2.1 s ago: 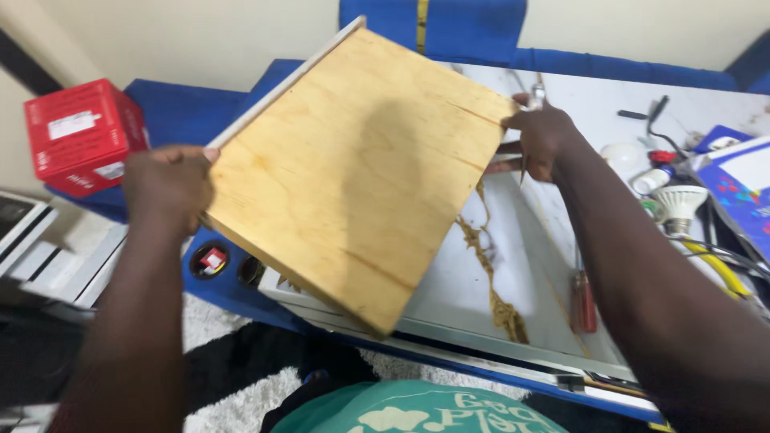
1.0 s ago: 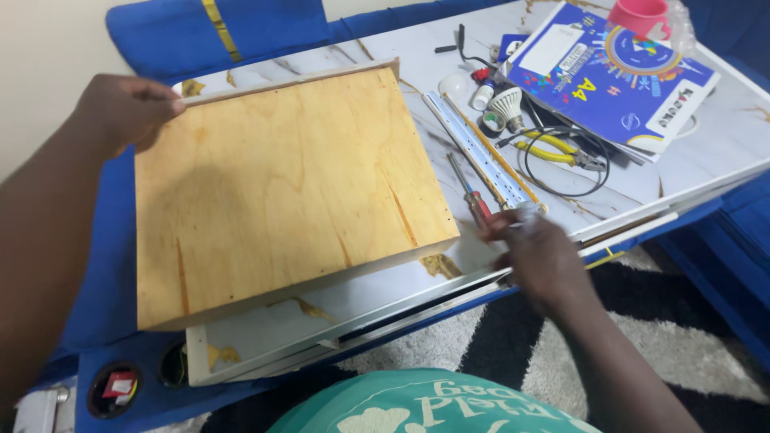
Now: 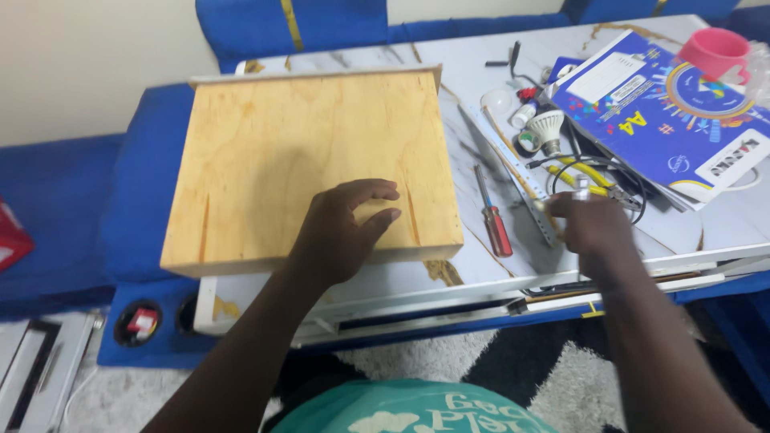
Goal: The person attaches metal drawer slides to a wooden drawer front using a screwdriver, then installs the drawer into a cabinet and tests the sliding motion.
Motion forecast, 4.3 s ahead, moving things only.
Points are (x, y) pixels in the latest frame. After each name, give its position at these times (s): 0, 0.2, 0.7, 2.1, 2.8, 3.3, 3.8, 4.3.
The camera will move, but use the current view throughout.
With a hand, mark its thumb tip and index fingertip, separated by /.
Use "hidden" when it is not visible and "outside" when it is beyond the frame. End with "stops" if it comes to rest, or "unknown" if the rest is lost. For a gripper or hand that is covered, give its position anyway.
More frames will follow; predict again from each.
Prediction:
white metal drawer slide: (511, 172) (515, 165) (625, 187) (486, 134) (450, 166) (451, 177) (448, 177) (443, 169)
clear tester screwdriver: (582, 192) (641, 192) hidden (633, 48) (516, 287) (483, 289) (494, 284) (479, 272)
left hand: (392, 215)/(390, 199) (389, 207)/(388, 191) (439, 207)/(448, 139) (414, 195)/(429, 202) (419, 75)/(410, 79) (449, 103)/(439, 98) (441, 105)/(431, 85) (425, 107)/(425, 83)
right hand: (554, 222)/(542, 202) (611, 226)/(598, 217) outside/(746, 182) (577, 55)/(594, 51) (485, 272)/(472, 277) (453, 271)/(439, 284) (462, 269)/(460, 270) (454, 261)/(453, 287)

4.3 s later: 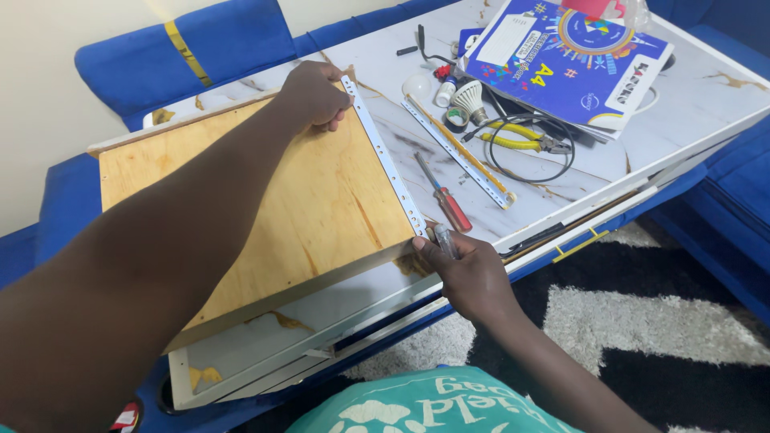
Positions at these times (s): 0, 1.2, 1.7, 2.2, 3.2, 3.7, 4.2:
white metal drawer slide: (385, 156) (382, 146) (384, 143) (376, 144) (371, 143) stops
clear tester screwdriver: (446, 245) (436, 234) (438, 233) (488, 176) (440, 165) (395, 197) (386, 192)
left hand: (349, 100)/(342, 76) (408, 237)/(414, 186) (404, 214)/(407, 186) (409, 248)/(407, 192) (424, 237)/(389, 175) stops
right hand: (420, 243)/(427, 267) (418, 240)/(427, 252) (418, 237)/(425, 243) (478, 187)/(487, 186) (455, 187)/(449, 192) (416, 207)/(421, 214) (408, 203)/(419, 214)

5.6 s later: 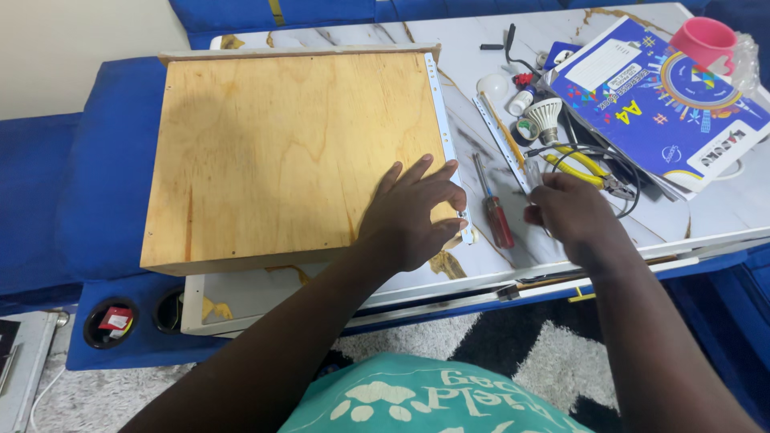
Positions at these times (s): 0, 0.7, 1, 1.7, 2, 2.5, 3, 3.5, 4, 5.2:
red-handled screwdriver: (493, 207) (489, 200) (491, 198) (557, 177) (537, 182) (529, 181) (494, 166) (486, 173) (495, 174) (514, 162)
clear tester screwdriver: (535, 183) (518, 215) stops
left hand: (460, 228)/(456, 210) (460, 228)/(456, 210) (461, 228)/(457, 210) (464, 232)/(460, 214) (466, 231)/(460, 215) (466, 230)/(461, 217) (467, 230)/(463, 215) (465, 229)/(462, 214) (465, 230)/(462, 212) (508, 202)/(506, 162)
right hand: (535, 194)/(529, 196) (493, 220)/(522, 222) (495, 215)/(526, 218) (623, 127)/(616, 119) (583, 147)/(588, 135) (571, 150)/(575, 133) (507, 155)/(516, 101) (497, 157)/(506, 106) (517, 142)/(509, 118) (512, 144)/(543, 126)

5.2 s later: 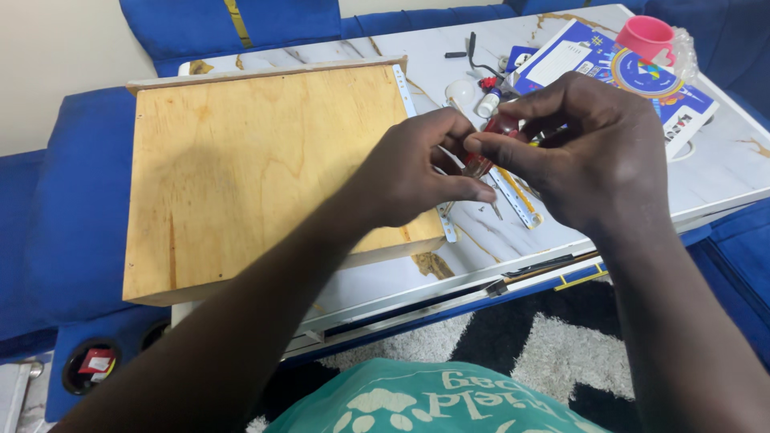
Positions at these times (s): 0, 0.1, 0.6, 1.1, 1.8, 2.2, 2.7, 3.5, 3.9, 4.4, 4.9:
red-handled screwdriver: (484, 154) (487, 156) (480, 160) (474, 160) (474, 169) (466, 161) (477, 176) (474, 168) (471, 172) (459, 173) (481, 168)
left hand: (483, 195)/(477, 159) (487, 193)/(482, 160) (480, 206)/(467, 177) (468, 204)/(481, 178) (480, 214)/(485, 176) (472, 188)/(476, 188) (490, 197)/(487, 188) (492, 207)/(480, 174) (490, 189)/(491, 175) (492, 195)/(482, 160) (491, 199)/(499, 198)
right hand: (480, 140)/(507, 122) (473, 138)/(518, 126) (475, 138)/(509, 126) (472, 158)/(480, 125) (456, 160)/(499, 135) (471, 156)/(459, 124) (482, 177)/(467, 143) (473, 165)/(497, 147) (482, 156)/(467, 140) (460, 151)/(470, 127) (479, 197)/(459, 138)

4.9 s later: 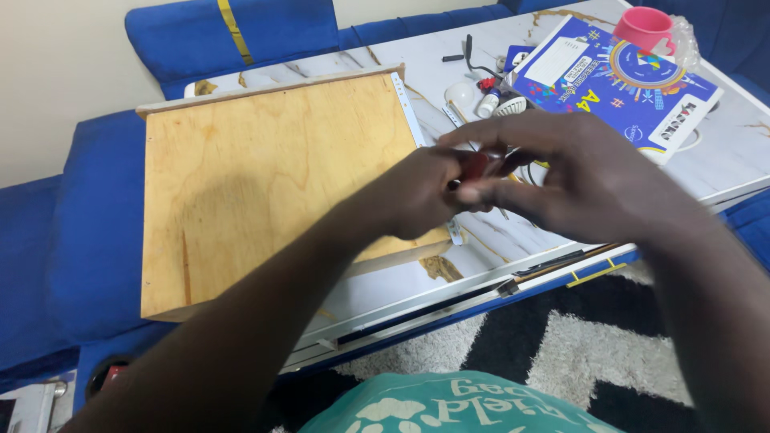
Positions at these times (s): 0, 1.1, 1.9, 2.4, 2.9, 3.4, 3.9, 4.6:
wooden drawer: (284, 189) (284, 189) (284, 189) (304, 199) (290, 231) (278, 236) stops
white metal drawer slide: (416, 132) (416, 132) (416, 132) (459, 178) (426, 212) (418, 223) (425, 227) (425, 232)
red-handled screwdriver: (474, 170) (668, 110) (499, 204) (516, 228) (465, 177) (470, 178) (462, 173) (485, 96)
left hand: (487, 200)/(496, 198) (437, 249)/(444, 208) (386, 106)/(370, 78) (400, 102)/(387, 93) (416, 136)/(398, 115) (413, 138)/(399, 117) (411, 133)/(399, 110) (422, 155)/(414, 144)
right hand: (472, 199)/(450, 142) (688, 88)/(683, 82) (490, 211)/(497, 212) (479, 201)/(472, 203) (426, 144)/(427, 147) (416, 148)/(428, 151) (417, 145)/(428, 151) outside/(528, 16)

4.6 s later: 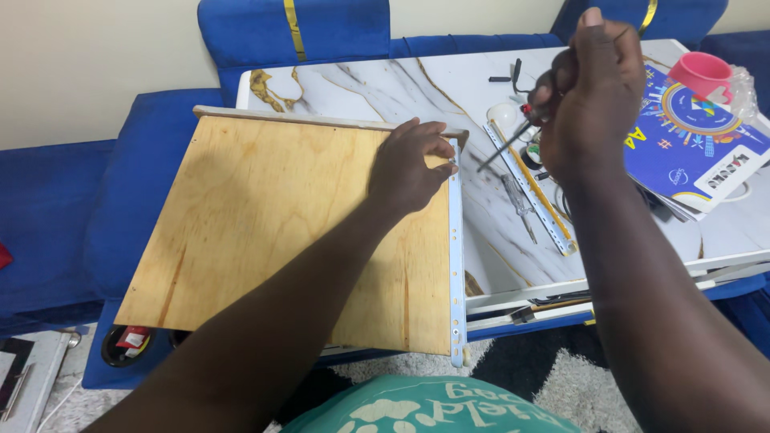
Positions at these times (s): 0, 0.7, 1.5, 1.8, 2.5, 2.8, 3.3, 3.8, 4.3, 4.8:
red-handled screwdriver: (527, 120) (491, 114) (476, 111) (479, 112) (484, 104) (488, 104) (490, 115) (492, 116) (488, 117) (491, 108)
left hand: (453, 170)/(447, 158) (449, 169)/(446, 160) (449, 167)/(449, 157) (452, 169)/(450, 148) (484, 140)/(491, 122) (498, 125)/(490, 114) (501, 144)/(491, 123) (501, 152)/(496, 119) (497, 140)/(498, 130) (501, 134)/(500, 132)
right hand: (593, 18)/(584, 47) (524, 23)/(521, 53) (467, 91)/(475, 46) (471, 98)/(491, 60) (486, 87)/(507, 74) (480, 69)/(523, 56) (481, 81)/(541, 80) (489, 89)/(531, 85) (506, 88)/(516, 77) (498, 105)/(489, 65)

